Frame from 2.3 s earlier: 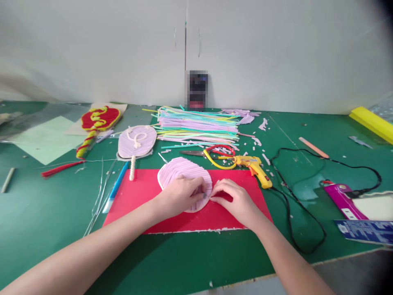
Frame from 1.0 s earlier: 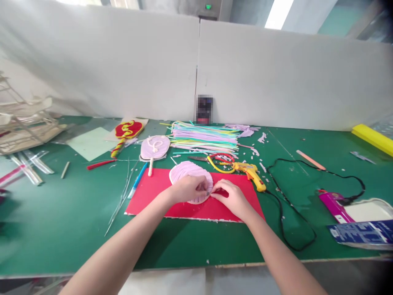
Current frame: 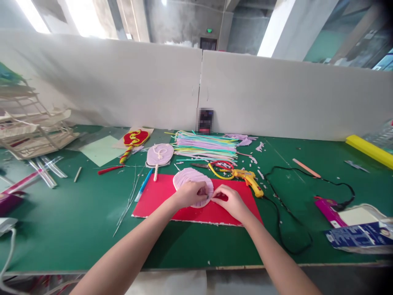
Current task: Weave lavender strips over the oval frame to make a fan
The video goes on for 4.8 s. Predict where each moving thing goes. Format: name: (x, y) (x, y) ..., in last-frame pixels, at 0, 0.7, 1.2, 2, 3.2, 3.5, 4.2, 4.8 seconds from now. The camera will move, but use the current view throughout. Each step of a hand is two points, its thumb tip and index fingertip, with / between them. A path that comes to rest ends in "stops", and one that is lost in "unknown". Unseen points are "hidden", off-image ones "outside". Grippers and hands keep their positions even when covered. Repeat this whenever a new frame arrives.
lavender woven oval fan with cream trim: (193, 184) (193, 184) (193, 185) (193, 185) (195, 178) (198, 178) (210, 175) (205, 175)
left hand: (204, 198)/(205, 195) (207, 197)/(204, 195) (207, 197)/(204, 196) (207, 197)/(205, 196) (185, 165)/(182, 164) (188, 165)/(185, 164) (195, 171)/(205, 172) (205, 180)/(206, 174)
right hand: (212, 197)/(214, 198) (213, 197)/(215, 198) (212, 197)/(214, 198) (213, 197)/(214, 199) (218, 190)/(218, 191) (225, 182)/(222, 182) (226, 183)/(225, 181) (234, 178)/(232, 179)

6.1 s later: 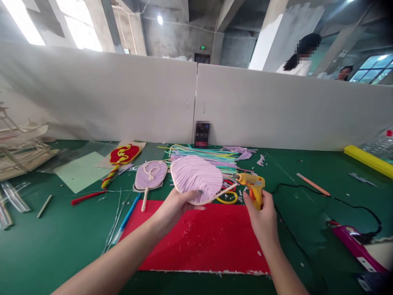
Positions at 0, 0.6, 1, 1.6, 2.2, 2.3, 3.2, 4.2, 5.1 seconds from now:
lavender woven oval fan with cream trim: (196, 179) (196, 177) (197, 181) (198, 183) (199, 185) (199, 185) (200, 185) stops
yellow hot glue gun: (253, 184) (250, 187) (249, 188) (254, 190) (254, 190) (255, 191) (257, 191) (261, 192) (264, 192)
left hand: (203, 193)/(202, 177) (200, 193)/(201, 185) (205, 200)/(202, 178) (201, 195)/(200, 180) (202, 196)/(202, 181) (202, 196)/(202, 182) (202, 197)/(202, 182) (203, 199)/(205, 189) (202, 200)/(203, 192)
right hand: (245, 193)/(254, 191) (240, 200)/(245, 197) (239, 203)/(246, 199) (243, 203)/(251, 200) (245, 203)/(252, 200) (246, 204)/(252, 200) (248, 203)/(254, 199) (251, 203)/(259, 199) (253, 203)/(261, 200)

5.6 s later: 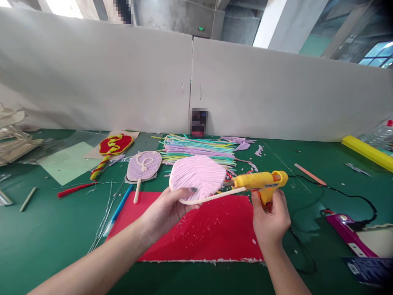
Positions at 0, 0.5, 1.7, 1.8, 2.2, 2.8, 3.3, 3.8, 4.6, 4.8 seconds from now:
lavender woven oval fan with cream trim: (197, 179) (198, 180) (198, 180) (198, 180) (198, 180) (202, 197) (196, 205) stops
yellow hot glue gun: (265, 183) (267, 183) (268, 183) (268, 183) (270, 182) (258, 179) (248, 187) stops
left hand: (196, 192)/(199, 184) (196, 193)/(199, 185) (193, 193)/(197, 187) (193, 194)/(196, 188) (194, 193)/(198, 187) (195, 216)/(206, 202) (177, 209)/(167, 207) (194, 222)/(201, 228) (192, 226)/(198, 231) (192, 227)/(198, 232)
right hand: (253, 193)/(260, 191) (254, 193)/(262, 192) (257, 192)/(263, 190) (257, 192)/(263, 192) (259, 192)/(265, 191) (253, 188)/(258, 185) (247, 194)/(251, 191) (216, 230)/(217, 231) (209, 237)/(208, 241) (210, 235)/(208, 240)

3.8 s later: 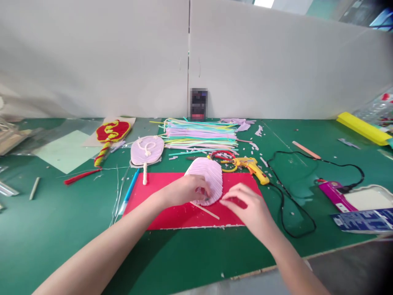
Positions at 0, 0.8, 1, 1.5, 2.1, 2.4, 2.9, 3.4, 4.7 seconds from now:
right hand: (224, 200)/(225, 201) (218, 207)/(216, 211) (219, 206)/(216, 210) (219, 204)/(217, 207) (218, 204)/(217, 206) stops

